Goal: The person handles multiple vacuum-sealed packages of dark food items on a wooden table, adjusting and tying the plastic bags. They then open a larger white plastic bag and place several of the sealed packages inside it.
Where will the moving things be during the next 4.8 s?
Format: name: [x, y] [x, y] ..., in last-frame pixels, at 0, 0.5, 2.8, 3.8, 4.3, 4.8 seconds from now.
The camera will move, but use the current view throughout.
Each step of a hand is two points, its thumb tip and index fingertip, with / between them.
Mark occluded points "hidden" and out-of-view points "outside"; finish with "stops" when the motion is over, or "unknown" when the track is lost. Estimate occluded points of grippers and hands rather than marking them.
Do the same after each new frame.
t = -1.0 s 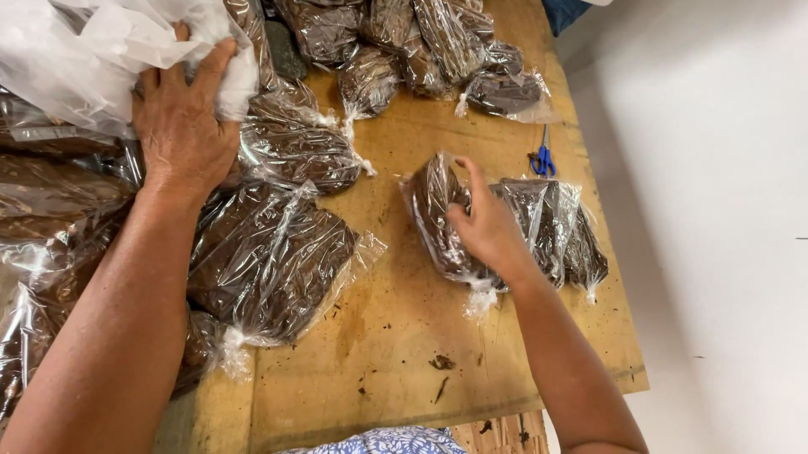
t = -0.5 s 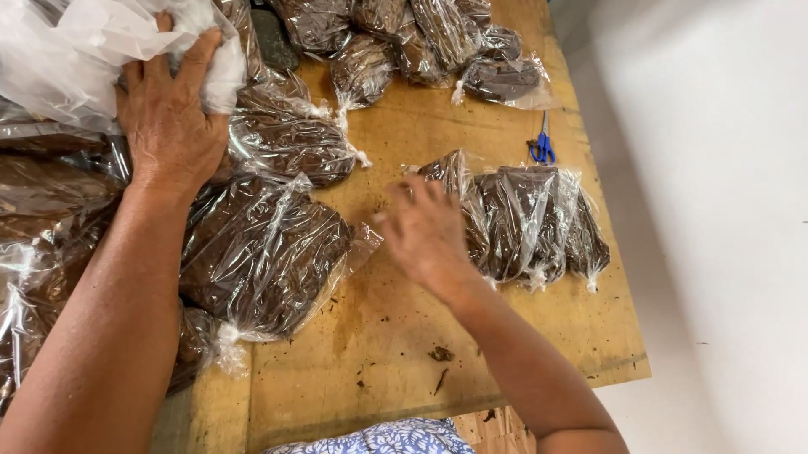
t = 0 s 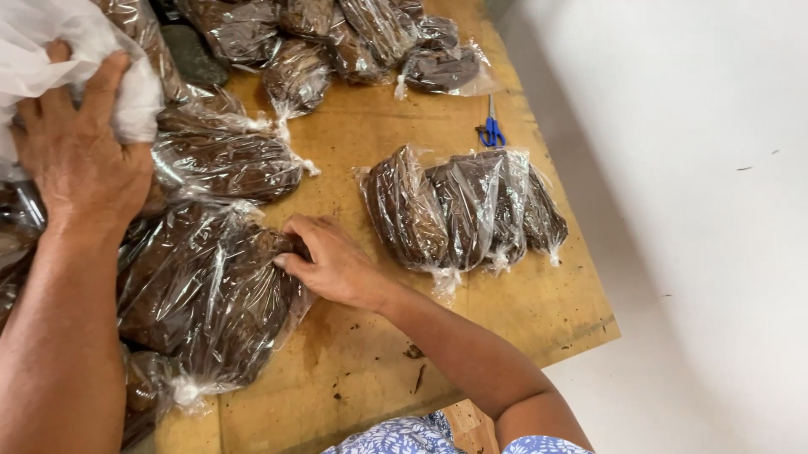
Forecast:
clear bag of dark food: [250, 309] [486, 198] [491, 204] stops
clear bag of dark food: [230, 163] [230, 163] [537, 192] [514, 206] stops
flat clear bag of dark food: [162, 280] [162, 280] [162, 280] [179, 265] [553, 157] [520, 215]
right hand: [277, 260]/[283, 245] [493, 136]/[491, 126] [548, 207]/[545, 198] [211, 251]/[177, 242] [567, 178]/[575, 144] [368, 232]/[366, 201]

